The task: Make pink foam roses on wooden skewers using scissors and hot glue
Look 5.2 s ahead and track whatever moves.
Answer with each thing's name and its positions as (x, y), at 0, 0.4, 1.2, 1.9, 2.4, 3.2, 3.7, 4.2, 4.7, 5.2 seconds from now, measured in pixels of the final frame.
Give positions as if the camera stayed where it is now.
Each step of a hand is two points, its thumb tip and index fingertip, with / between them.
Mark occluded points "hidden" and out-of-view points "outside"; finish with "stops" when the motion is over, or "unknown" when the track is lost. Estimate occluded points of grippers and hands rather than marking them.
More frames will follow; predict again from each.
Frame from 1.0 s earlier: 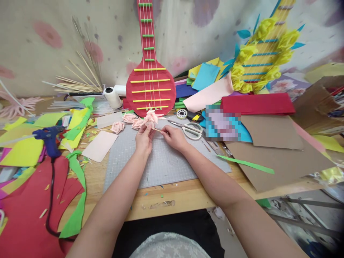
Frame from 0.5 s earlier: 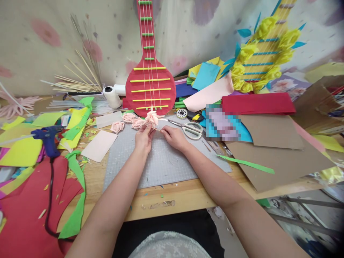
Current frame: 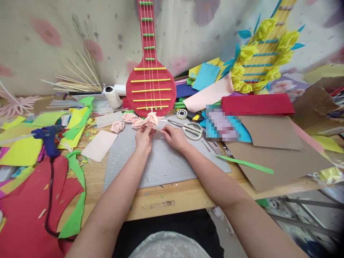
pink foam rose: (152, 120) (153, 120) (153, 121) (152, 121) (151, 123) (151, 122) (151, 123) (147, 121) (153, 124) (159, 124)
wooden skewer: (159, 130) (161, 130) (160, 130) (160, 129) (160, 130) (160, 129) (159, 129) (158, 130) (164, 123) (165, 125)

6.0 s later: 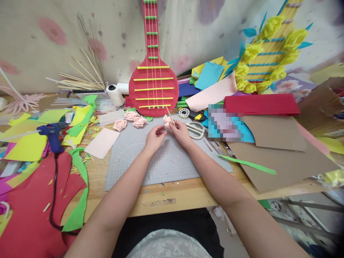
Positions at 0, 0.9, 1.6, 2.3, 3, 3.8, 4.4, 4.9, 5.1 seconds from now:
pink foam rose: (168, 121) (169, 122) (164, 126) (158, 116) (161, 117) (147, 114) stops
wooden skewer: (171, 118) (171, 118) (162, 129) (161, 125) (164, 126) (154, 125) stops
left hand: (168, 133)/(166, 127) (166, 131)/(165, 125) (164, 123)/(160, 127) (155, 122)/(154, 121) (158, 127)/(158, 125) (147, 122)/(146, 121) stops
right hand: (170, 124)/(171, 127) (169, 124)/(169, 126) (165, 133)/(164, 133) (163, 126)/(166, 126) (166, 127)/(168, 129) (155, 124)/(159, 130) (156, 127)/(159, 130) stops

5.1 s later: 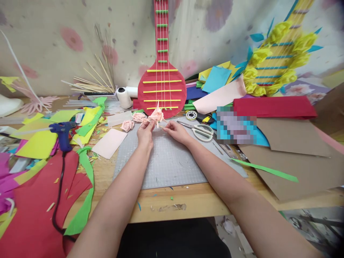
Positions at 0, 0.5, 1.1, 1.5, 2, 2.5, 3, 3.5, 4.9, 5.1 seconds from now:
pink foam rose: (157, 115) (157, 117) (155, 117) (154, 119) (154, 119) (155, 120) (154, 121) (155, 119) (144, 118) (150, 120)
wooden skewer: (163, 128) (163, 126) (162, 126) (162, 126) (162, 126) (163, 127) (162, 128) (162, 127) (163, 128) (167, 119)
left hand: (155, 120)/(152, 122) (154, 121)/(152, 121) (154, 120)/(151, 121) (153, 121)/(146, 123) (153, 121)/(144, 125) (153, 123)/(144, 125) (153, 124)/(142, 127) (154, 123)/(147, 125) (143, 121)/(134, 123) (147, 123)/(137, 122)
right hand: (163, 129)/(167, 130) (163, 127)/(167, 133) (164, 128)/(167, 130) (164, 127)/(166, 133) (163, 128)/(167, 130) (163, 129)/(168, 130) (163, 129)/(168, 131) (163, 128)/(169, 131) (169, 130)/(170, 129) (171, 127)/(172, 127)

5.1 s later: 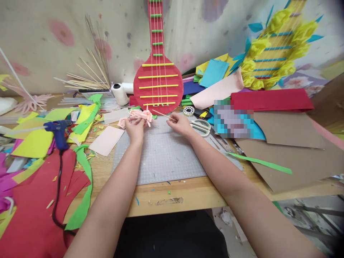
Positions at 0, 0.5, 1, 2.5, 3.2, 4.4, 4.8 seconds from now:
pink foam rose: (146, 117) (163, 116) (166, 116) (161, 118) stops
wooden skewer: (163, 115) (165, 118) (167, 117) (165, 118) (162, 122) stops
left hand: (143, 119)/(134, 119) (155, 120)/(148, 118) (161, 126)/(154, 121) (161, 125)/(155, 118) (155, 122)/(146, 119) (159, 122)/(151, 118) (157, 121)/(150, 120)

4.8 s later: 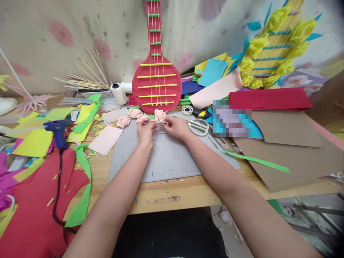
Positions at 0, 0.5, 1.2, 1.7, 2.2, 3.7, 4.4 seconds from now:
wooden skewer: (159, 121) (160, 122) (156, 125) (161, 122) (157, 121) (168, 130) (170, 134)
left hand: (155, 120)/(148, 120) (158, 122)/(151, 119) (154, 120)/(148, 119) (152, 121)/(145, 116) (150, 121)/(142, 115) (159, 121)/(153, 114) (158, 120)/(153, 120)
right hand: (164, 125)/(164, 124) (164, 125)/(164, 126) (162, 128)/(162, 128) (162, 124)/(165, 126) (161, 120)/(165, 124) (164, 114)/(164, 113) (163, 115)/(165, 110)

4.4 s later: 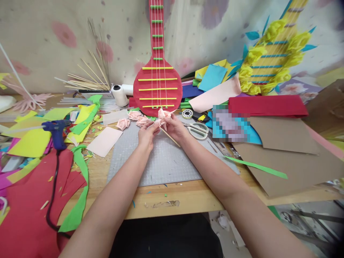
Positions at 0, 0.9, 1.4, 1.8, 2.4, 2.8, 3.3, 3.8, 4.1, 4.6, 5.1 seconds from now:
pink foam rose: (163, 118) (152, 115) (151, 117) (150, 117) (148, 120) stops
wooden skewer: (170, 137) (155, 129) stops
left hand: (159, 123)/(153, 123) (149, 120)/(138, 124) (149, 120)/(141, 123) (149, 120)/(141, 122) (148, 122)/(136, 125) (149, 122)/(138, 123) (148, 122)/(137, 124) (148, 121)/(141, 120) (148, 124)/(142, 121) (147, 124)/(138, 124) (146, 124)/(137, 124)
right hand: (164, 118)/(166, 113) (154, 131)/(159, 131) (156, 131)/(157, 134) stops

